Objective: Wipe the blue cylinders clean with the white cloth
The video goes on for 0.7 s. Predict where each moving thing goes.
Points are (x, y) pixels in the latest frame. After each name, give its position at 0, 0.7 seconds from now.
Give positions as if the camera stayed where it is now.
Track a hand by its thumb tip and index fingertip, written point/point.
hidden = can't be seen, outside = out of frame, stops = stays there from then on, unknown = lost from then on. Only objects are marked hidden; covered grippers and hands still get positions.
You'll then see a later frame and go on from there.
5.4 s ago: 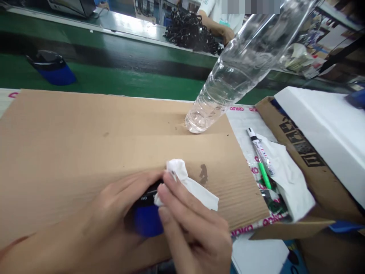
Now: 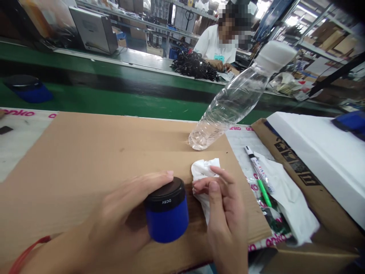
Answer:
left hand: (158, 207)/(170, 182) (162, 219)/(176, 179)
right hand: (209, 181)/(200, 169) (194, 184)/(179, 168)

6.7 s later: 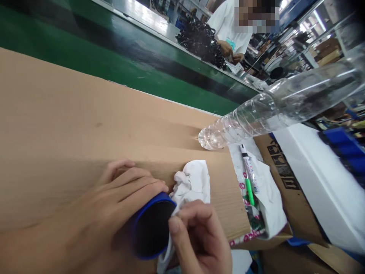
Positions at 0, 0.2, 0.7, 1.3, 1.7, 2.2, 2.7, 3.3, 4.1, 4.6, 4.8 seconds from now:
blue cylinder with black cap: (152, 226) (149, 222) (148, 215) (144, 219) (144, 201) (140, 196) (134, 199) (144, 200) (131, 194) (125, 182) (128, 178)
white cloth: (189, 190) (192, 189) (198, 202) (197, 200) (189, 190) (183, 183) (167, 165) (176, 168) (164, 151) (195, 156) (195, 156)
left hand: (148, 225)/(170, 199) (147, 221)/(168, 194) (150, 224)/(165, 199) (147, 219)/(163, 190) (144, 200)/(159, 175) (146, 199)/(158, 174) (146, 201)/(156, 176) (139, 198)/(159, 175) (134, 192)/(154, 164) (125, 180)/(140, 137) (121, 176)/(140, 136)
right hand: (170, 209)/(170, 216) (168, 214)/(175, 225) (171, 224)/(176, 238) (166, 222)/(174, 240) (149, 217)/(164, 225) (151, 200)/(171, 195) (149, 205)/(140, 210) (200, 172)/(190, 177) (144, 162)/(138, 169) (143, 204)/(167, 134) (94, 238)/(154, 131)

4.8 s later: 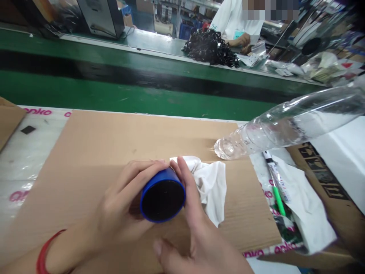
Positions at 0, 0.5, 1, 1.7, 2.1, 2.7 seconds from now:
blue cylinder with black cap: (163, 196) (160, 189) (159, 192) (159, 194) (167, 196) (173, 193)
left hand: (157, 192)/(168, 165) (163, 193)/(165, 162) (164, 196)/(163, 164) (164, 195)/(166, 165) (174, 213)/(174, 166) (169, 206)/(175, 166)
right hand: (148, 235)/(177, 160) (163, 255)/(155, 236) (161, 225)/(191, 165) (171, 204)/(178, 166) (181, 201)/(182, 170) (176, 222)/(189, 176)

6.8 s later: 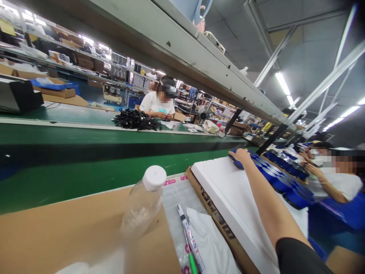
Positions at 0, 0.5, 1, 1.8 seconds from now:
blue cylinder with black cap: hidden (236, 158) outside outside

